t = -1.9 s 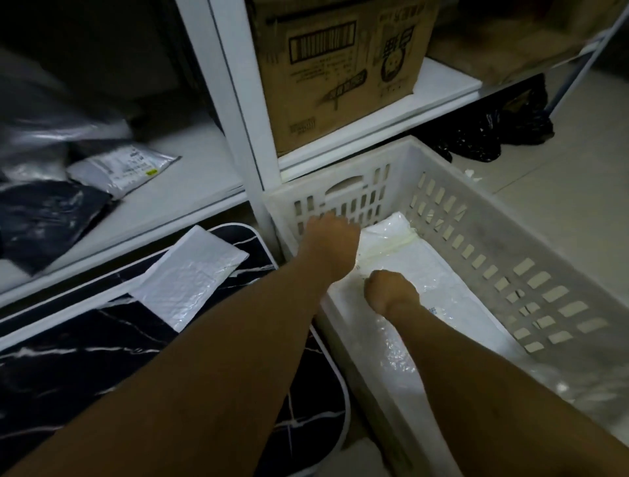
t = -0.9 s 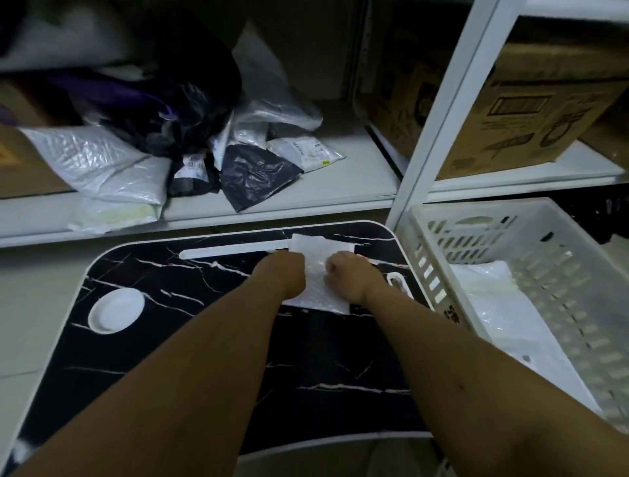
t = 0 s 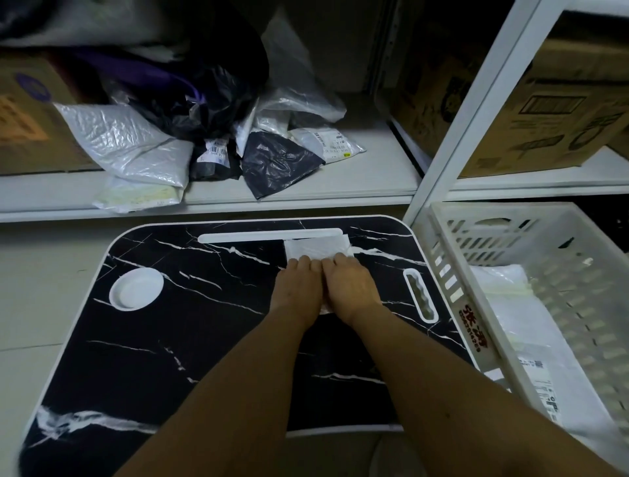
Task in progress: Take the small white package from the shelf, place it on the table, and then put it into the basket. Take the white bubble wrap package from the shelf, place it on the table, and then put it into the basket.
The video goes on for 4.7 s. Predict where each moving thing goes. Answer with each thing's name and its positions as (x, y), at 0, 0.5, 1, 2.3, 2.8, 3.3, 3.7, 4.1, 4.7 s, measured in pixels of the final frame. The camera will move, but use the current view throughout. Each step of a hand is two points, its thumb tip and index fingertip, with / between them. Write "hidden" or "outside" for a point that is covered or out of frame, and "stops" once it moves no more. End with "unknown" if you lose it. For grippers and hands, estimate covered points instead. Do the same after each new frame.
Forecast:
small white padded envelope: (318, 268) (318, 267) (316, 271) (379, 245) (568, 311) (514, 326) (514, 326) (514, 326) hidden
left hand: (319, 284)/(316, 265) (320, 266)/(317, 246) (317, 263)/(304, 236) (356, 253)/(347, 217) (520, 285)/(523, 273) (505, 286)/(509, 270) (507, 280)/(520, 264) (460, 238)/(469, 222) (229, 203)/(231, 187)
right hand: (326, 274)/(323, 262) (321, 260)/(319, 249) (320, 259)/(320, 235) (401, 223)/(413, 223) unknown

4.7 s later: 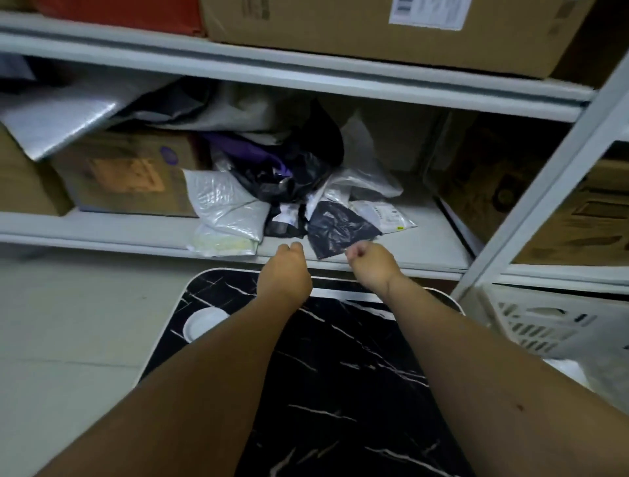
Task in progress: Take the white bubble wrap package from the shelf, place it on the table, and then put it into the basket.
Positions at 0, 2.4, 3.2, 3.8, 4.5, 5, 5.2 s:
large white bubble mailer: (79, 110) (293, 319) (316, 393) (310, 378) (311, 367) stops
left hand: (294, 267)/(296, 253) (284, 331)/(280, 306) (335, 425)/(325, 373) (328, 372)/(316, 343) (323, 347)/(308, 318) (313, 324)/(291, 299) (312, 321)/(286, 292)
right hand: (351, 253)/(344, 257) (388, 347)/(390, 342) (335, 428)/(347, 384) (330, 370)/(339, 346) (325, 341)/(334, 319) (319, 322)/(333, 299) (316, 323)/(335, 298)

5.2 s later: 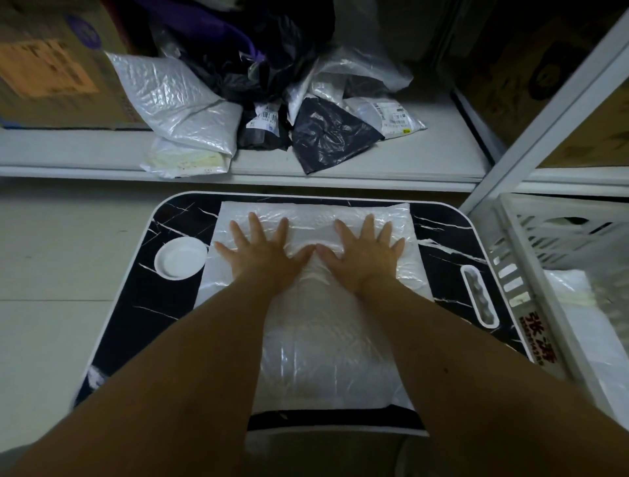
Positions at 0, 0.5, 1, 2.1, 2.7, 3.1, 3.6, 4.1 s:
large white bubble mailer: (314, 295) (313, 298) (320, 322) (313, 301) (317, 302) (315, 314) (321, 349) (321, 364)
left hand: (312, 243)/(281, 210) (253, 253)/(237, 226) (312, 330)/(289, 292) (315, 278)/(300, 248) (295, 269)/(265, 243) (233, 301)/(207, 283) (229, 332)/(199, 307) (238, 325)/(212, 298)
right hand: (318, 245)/(339, 216) (370, 247)/(386, 214) (324, 329)/(351, 294) (321, 278)/(336, 251) (329, 271)/(360, 244) (388, 295)/(395, 273) (419, 331)/(446, 321) (418, 322)/(415, 306)

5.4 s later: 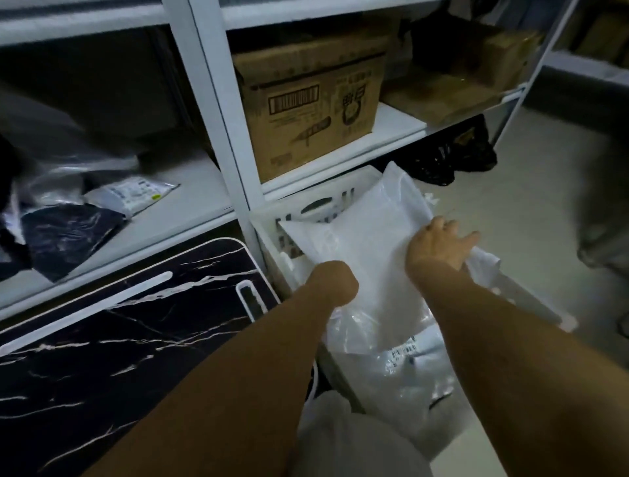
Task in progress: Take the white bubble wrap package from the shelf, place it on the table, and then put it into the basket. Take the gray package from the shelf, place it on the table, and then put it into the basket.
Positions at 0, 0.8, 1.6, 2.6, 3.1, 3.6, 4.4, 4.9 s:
large white bubble mailer: (378, 256) (378, 297) (394, 257) stops
gray plastic mailer bag: outside outside outside outside outside outside outside (7, 412)
left hand: (339, 276)/(336, 281) (337, 260)/(325, 251) (60, 296)/(52, 273) outside outside outside (6, 449)/(9, 422) (32, 401)/outside
right hand: (425, 244)/(435, 226) (339, 270)/(349, 252) (118, 273)/(152, 261) outside outside outside (157, 364)/(204, 342) (41, 396)/(41, 350)

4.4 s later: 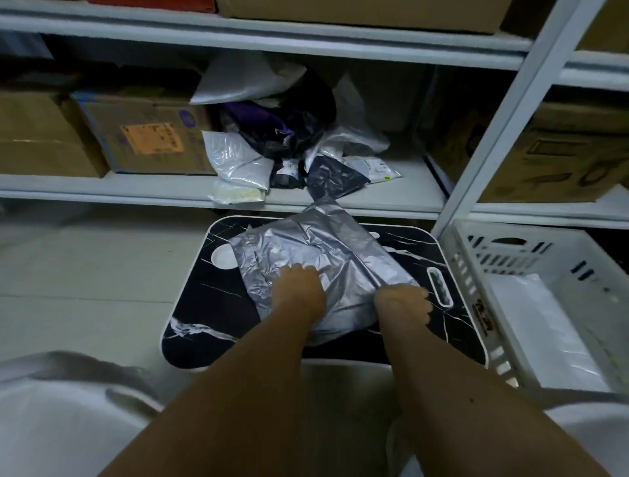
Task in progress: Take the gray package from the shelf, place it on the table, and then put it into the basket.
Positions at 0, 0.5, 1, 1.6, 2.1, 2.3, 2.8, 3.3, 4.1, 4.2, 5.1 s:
gray plastic mailer bag: (322, 268) (326, 267) (319, 271) (313, 281) (314, 285) (313, 289) (314, 293) (316, 282) (316, 284) (317, 287) (322, 289)
left hand: (312, 283)/(307, 270) (315, 267)/(300, 241) (311, 281)/(297, 256) (311, 252)/(303, 229) (303, 255)/(289, 236) (301, 239)/(289, 225) (303, 246)/(282, 231) (309, 274)/(302, 249) (307, 294)/(288, 274) (309, 306)/(288, 286) (306, 266)/(291, 260)
right hand: (389, 288)/(418, 293) (318, 267)/(323, 241) (312, 280)/(321, 259) (311, 253)/(313, 235) (308, 259)/(319, 244) (310, 238)/(316, 232) (305, 245)/(330, 231) (313, 262)/(319, 248) (317, 290)/(327, 271) (320, 302)/(332, 282) (313, 268)/(322, 270)

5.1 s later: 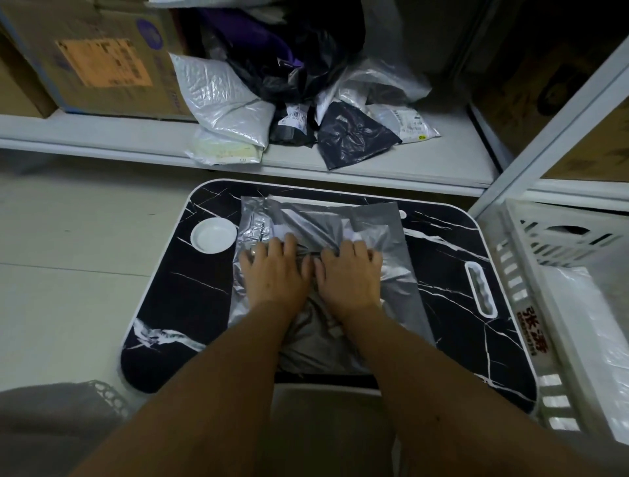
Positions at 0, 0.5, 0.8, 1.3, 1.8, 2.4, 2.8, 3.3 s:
gray plastic mailer bag: (328, 285) (324, 280) (324, 278) (323, 284) (348, 266) outside outside outside
left hand: (308, 253)/(289, 243) (303, 242)/(294, 216) (289, 239)/(274, 216) (257, 271)/(231, 259) (279, 253)/(267, 240) (604, 261)/(573, 248) outside/(613, 349) (581, 407)/(563, 373)
right hand: (318, 256)/(329, 257) (308, 254)/(314, 224) (327, 244)/(341, 223) (391, 271)/(412, 267) (427, 246)/(433, 238) outside outside (584, 379)/outside

